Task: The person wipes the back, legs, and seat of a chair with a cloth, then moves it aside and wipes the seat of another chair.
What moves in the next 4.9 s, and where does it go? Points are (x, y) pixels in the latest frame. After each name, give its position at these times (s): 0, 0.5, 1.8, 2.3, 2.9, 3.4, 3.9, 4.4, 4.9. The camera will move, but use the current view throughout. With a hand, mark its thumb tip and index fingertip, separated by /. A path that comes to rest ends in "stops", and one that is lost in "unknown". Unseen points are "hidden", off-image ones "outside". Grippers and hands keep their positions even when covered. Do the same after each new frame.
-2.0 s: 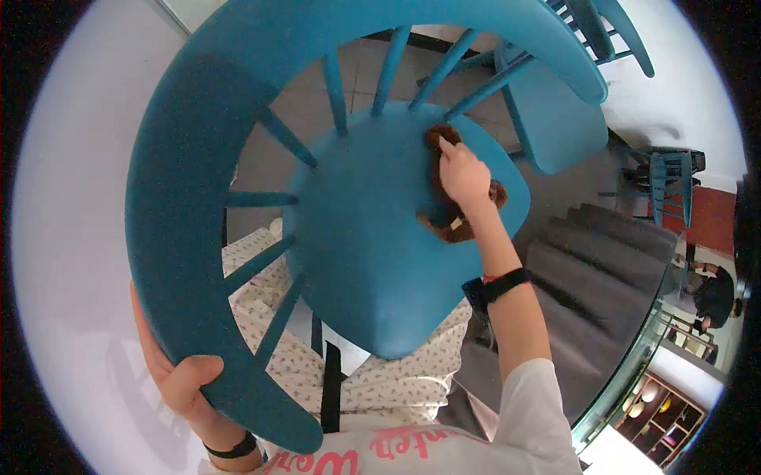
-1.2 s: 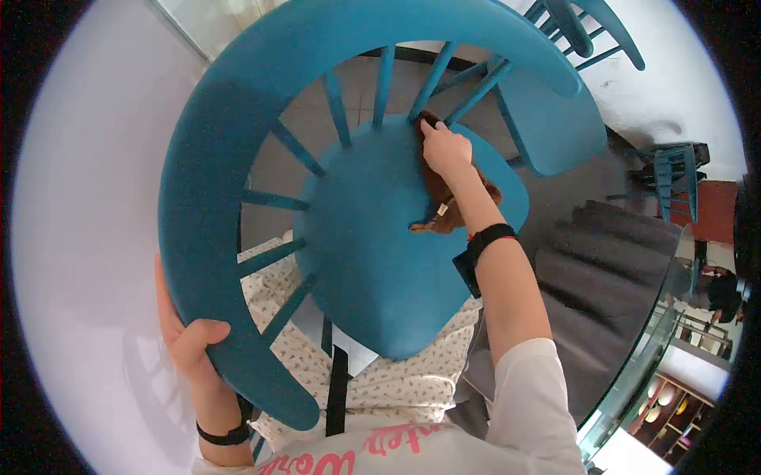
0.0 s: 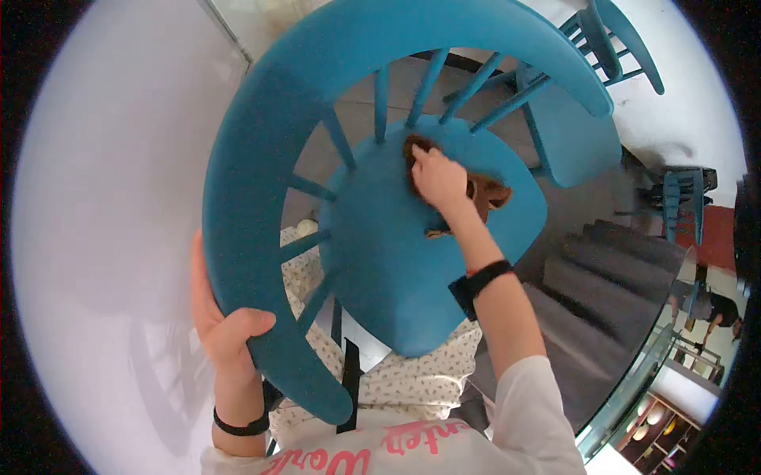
blue spindle-back chair: (407, 226) (379, 218) (374, 231) (399, 239) (428, 234) (421, 230) (427, 214) (441, 231) (462, 223)
brown cloth: (452, 190) (433, 192) (428, 199) (423, 242) (452, 225) (450, 269) (454, 180) (452, 248) (518, 226)
right hand: (418, 164)/(416, 148) (397, 164)/(400, 150) (404, 163)/(411, 151) (387, 257)/(392, 232) (437, 192)/(446, 180) (428, 254)/(436, 237) (450, 127)/(463, 123) (425, 243)/(445, 211) (521, 195)/(532, 184)

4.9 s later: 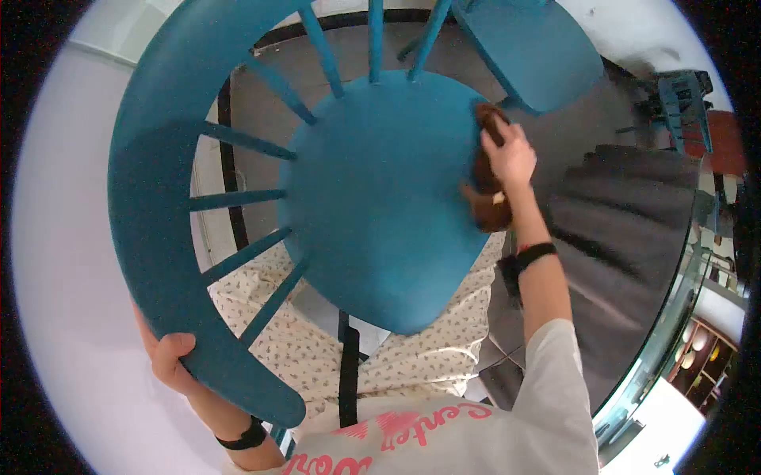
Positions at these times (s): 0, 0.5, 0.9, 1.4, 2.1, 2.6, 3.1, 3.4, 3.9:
blue spindle-back chair: (383, 192) (384, 198) (382, 195) (379, 216) (338, 275) (328, 282) (312, 248) (292, 255) (283, 308)
brown cloth: (491, 170) (457, 178) (446, 143) (507, 188) (387, 302) (427, 258) (447, 191) (424, 141) (358, 280)
left hand: (179, 337)/(157, 267) (173, 332)/(152, 270) (177, 338)/(154, 270) (176, 327)/(154, 260) (169, 314)/(138, 244) (169, 306)/(138, 239) (170, 333)/(145, 254) (175, 337)/(150, 257) (175, 320)/(145, 252)
right hand: (484, 134)/(495, 118) (427, 166)/(439, 140) (426, 104)/(432, 91) (508, 151)/(523, 145) (354, 314)/(348, 297) (408, 284)/(418, 248) (435, 175)/(448, 144) (405, 124)/(420, 94) (333, 291)/(330, 264)

